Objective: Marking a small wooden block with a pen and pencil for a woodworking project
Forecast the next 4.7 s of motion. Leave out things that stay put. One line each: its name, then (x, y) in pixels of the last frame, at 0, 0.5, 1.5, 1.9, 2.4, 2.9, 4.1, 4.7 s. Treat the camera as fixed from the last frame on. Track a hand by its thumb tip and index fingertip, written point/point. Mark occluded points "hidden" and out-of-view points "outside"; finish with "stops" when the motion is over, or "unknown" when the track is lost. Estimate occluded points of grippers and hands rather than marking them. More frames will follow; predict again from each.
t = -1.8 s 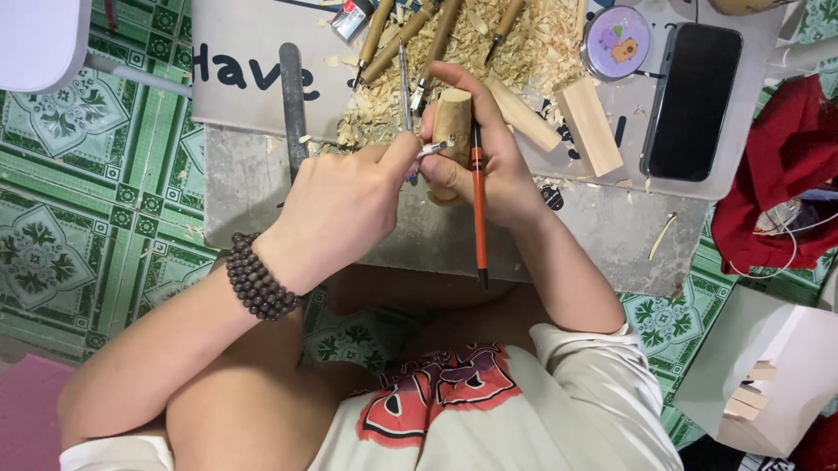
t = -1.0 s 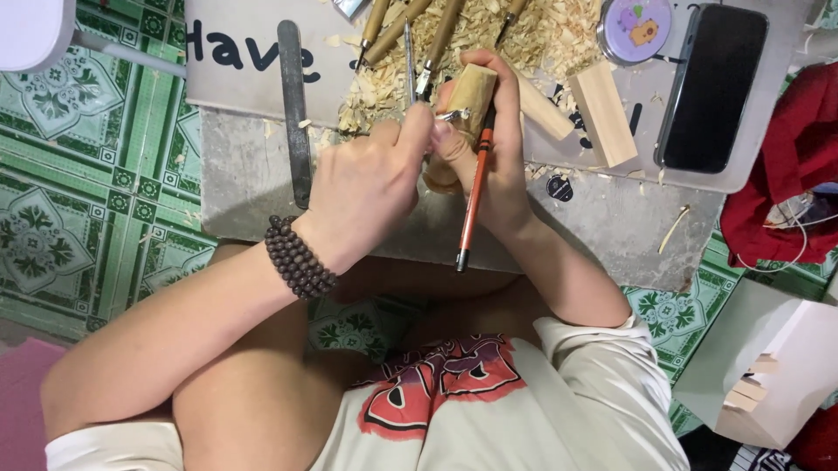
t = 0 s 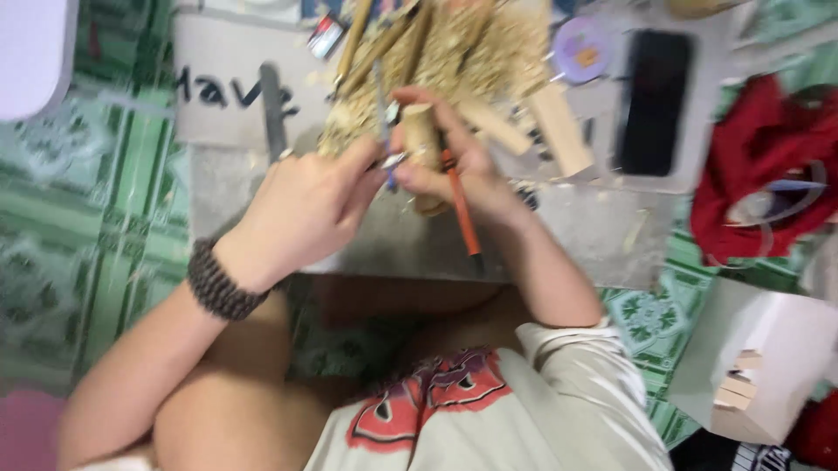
carved wooden block: (422, 152) (363, 78) (418, 38) (427, 89) (406, 108) (399, 108) (393, 121) (396, 119)
orange and black pencil: (460, 203) (399, 167) (456, 173) (484, 176) (452, 179) (447, 192) (436, 193) (437, 205)
black pen-like tool with metal tip: (389, 161) (331, 106) (282, 124) (308, 126) (359, 128) (352, 134) (364, 128) (354, 143)
left hand: (376, 177)/(377, 154) (336, 122)/(339, 79) (288, 141)/(275, 104) (325, 129)/(341, 129) (348, 147)/(352, 149) (354, 155)/(351, 158) (346, 145)/(350, 158) (350, 152)/(347, 163)
right hand: (400, 177)/(401, 93) (360, 152)/(325, 20) (383, 110)/(368, 66) (389, 134)/outside (367, 135)/(369, 27) (364, 131)/(357, 32) (356, 128)/(354, 53) (357, 135)/(359, 52)

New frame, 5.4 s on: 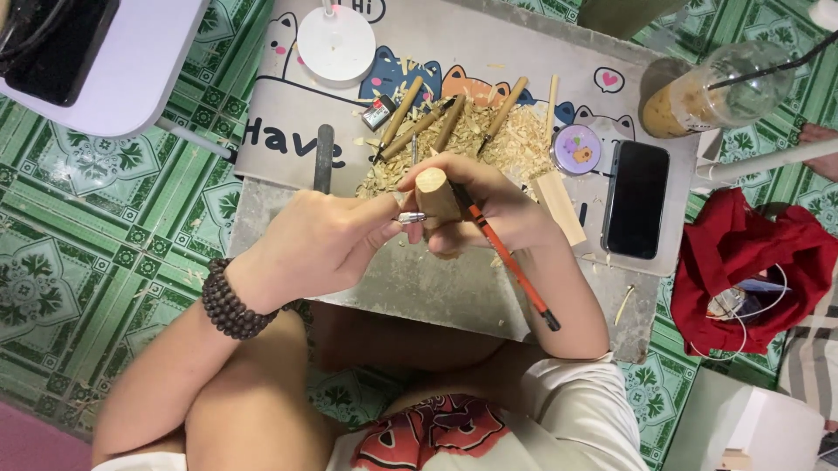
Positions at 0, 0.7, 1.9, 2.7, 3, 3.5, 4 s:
carved wooden block: (439, 205) (431, 186) (448, 170) (495, 162) (512, 166) (519, 186) (451, 239)
orange and black pencil: (505, 256) (466, 253) (472, 246) (604, 199) (619, 173) (621, 184) (482, 341)
black pen-like tool with metal tip: (405, 217) (409, 197) (358, 146) (352, 191) stops
left hand: (382, 218)/(417, 195) (392, 203)/(401, 197) (347, 157)/(355, 164) (422, 467)/(435, 469) (401, 443)/(402, 443) (372, 434)/(366, 432) (435, 260)/(460, 254)
right hand: (431, 241)/(405, 181) (406, 213)/(401, 148) (414, 180)/(416, 140) (527, 153)/(508, 120) (556, 151)/(533, 121) (565, 186)/(556, 155) (429, 287)/(444, 303)

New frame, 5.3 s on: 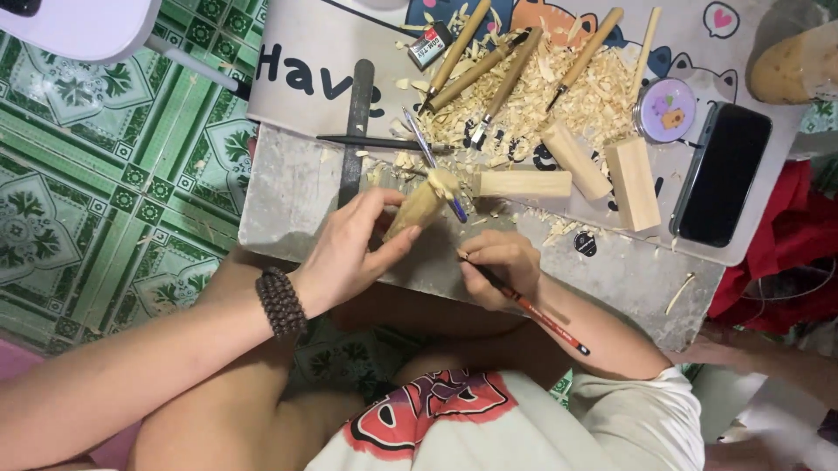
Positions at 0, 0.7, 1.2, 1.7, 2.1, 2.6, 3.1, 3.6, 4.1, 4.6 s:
carved wooden block: (419, 209) (506, 170) (502, 169) (495, 172) (495, 169) (494, 161) (490, 160) stops
orange and black pencil: (526, 306) (617, 286) (588, 272) (674, 182) (655, 199) (640, 221) (627, 221) (627, 215) stops
left hand: (414, 232)/(401, 200) (499, 199)/(493, 155) (493, 195)/(484, 158) (490, 193)/(474, 169) (492, 195)/(467, 171) (487, 188)/(464, 171) (485, 185)/(462, 172) (481, 192)/(463, 173) stops
right hand: (464, 261)/(472, 260) (526, 207)/(543, 209) (514, 205)/(533, 212) (523, 151)/(518, 155) (488, 155)/(517, 180) (480, 141)/(519, 194) (488, 132)/(517, 189) (480, 134)/(520, 186) stops

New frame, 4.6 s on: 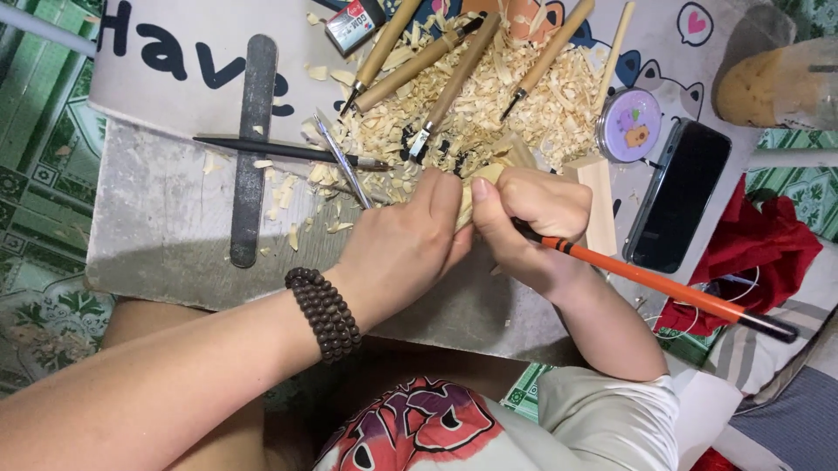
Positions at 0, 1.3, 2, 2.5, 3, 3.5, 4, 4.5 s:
orange and black pencil: (644, 277) (673, 265) (649, 283) (644, 292) (657, 281) stops
right hand: (475, 175)/(522, 235) (494, 167)/(533, 230) (479, 175)/(526, 236) (479, 170)/(521, 237) stops

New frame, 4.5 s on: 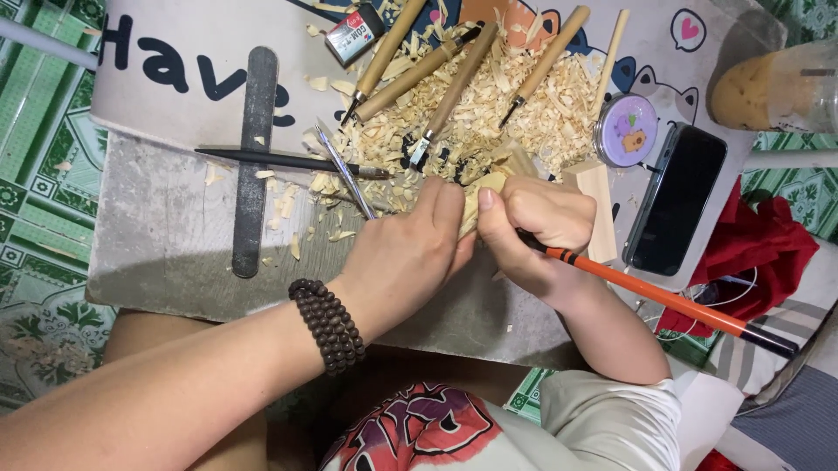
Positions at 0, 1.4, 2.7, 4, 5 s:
carved wooden block: (477, 199) (480, 198) (481, 197) (481, 198) (487, 215)
orange and black pencil: (651, 292) (655, 293) (656, 288) (665, 288) (613, 220)
right hand: (481, 181)/(524, 245) (485, 177)/(530, 243) (490, 174)/(532, 241) (493, 173)/(536, 240) (599, 120)/(616, 107)

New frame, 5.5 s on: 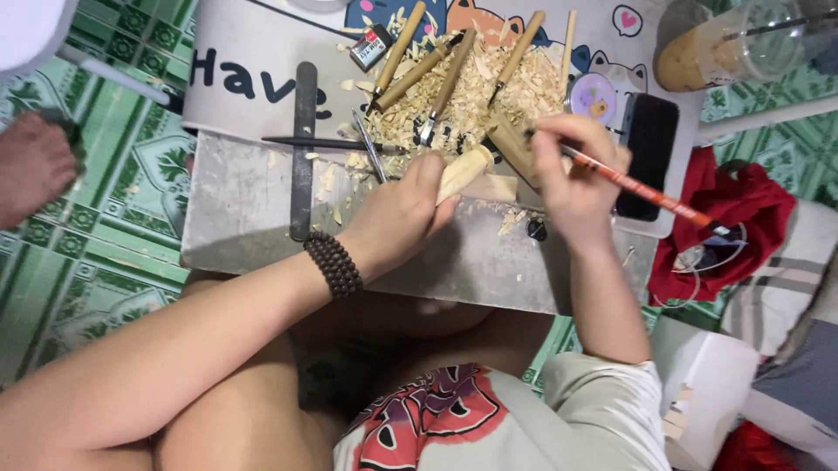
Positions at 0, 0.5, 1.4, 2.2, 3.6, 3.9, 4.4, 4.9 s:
orange and black pencil: (631, 184) (389, 101) (384, 152) (544, 240) (619, 189) (610, 181) (603, 181) (609, 178)
right hand: (536, 137)/(541, 123) (443, 80)/(433, 68) (398, 119)/(399, 121) (504, 219)/(519, 212) (472, 165)/(505, 181) (470, 151)/(488, 174) (465, 147)/(485, 182) (471, 148)/(483, 175)

